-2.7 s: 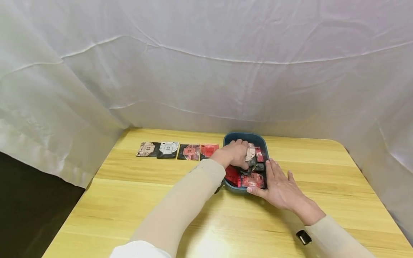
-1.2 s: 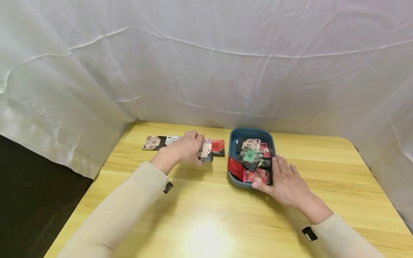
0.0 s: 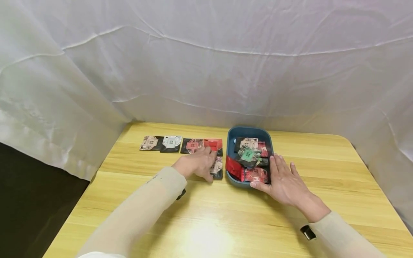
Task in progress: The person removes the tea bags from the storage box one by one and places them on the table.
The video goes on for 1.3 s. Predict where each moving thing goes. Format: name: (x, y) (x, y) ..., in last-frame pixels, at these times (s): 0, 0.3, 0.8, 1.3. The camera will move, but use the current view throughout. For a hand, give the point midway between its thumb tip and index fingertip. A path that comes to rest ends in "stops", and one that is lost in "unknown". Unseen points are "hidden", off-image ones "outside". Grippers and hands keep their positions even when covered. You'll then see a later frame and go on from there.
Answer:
left hand: (216, 167) (216, 166) (216, 165) (236, 145)

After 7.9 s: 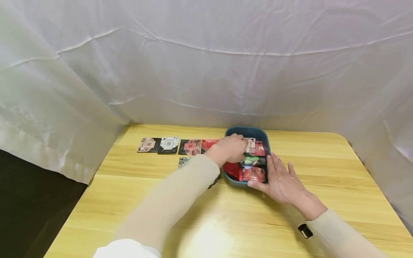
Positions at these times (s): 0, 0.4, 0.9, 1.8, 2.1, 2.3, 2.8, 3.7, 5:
pink floral and black tea bag: (250, 145) (248, 147) (255, 157) (257, 165) (257, 165) (257, 164) (254, 161) (250, 161) (248, 153)
left hand: (246, 149) (247, 158) (253, 153) (259, 162) (258, 163) (256, 160) (253, 163) (250, 161) (245, 152)

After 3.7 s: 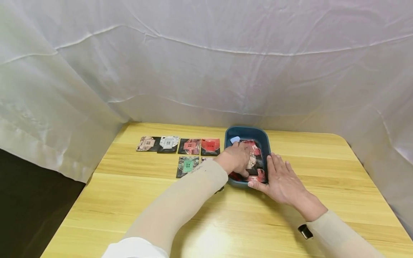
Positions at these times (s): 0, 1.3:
pink floral and black tea bag: (251, 161) (249, 153)
left hand: (251, 161) (246, 152)

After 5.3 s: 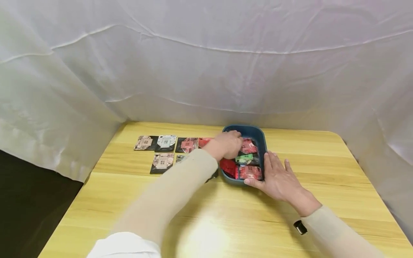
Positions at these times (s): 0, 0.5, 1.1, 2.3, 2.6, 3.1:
lime green and black tea bag: (246, 159) (251, 158) (250, 167) stops
left hand: (241, 145) (248, 156) (247, 154) (249, 160) (247, 162) (249, 154)

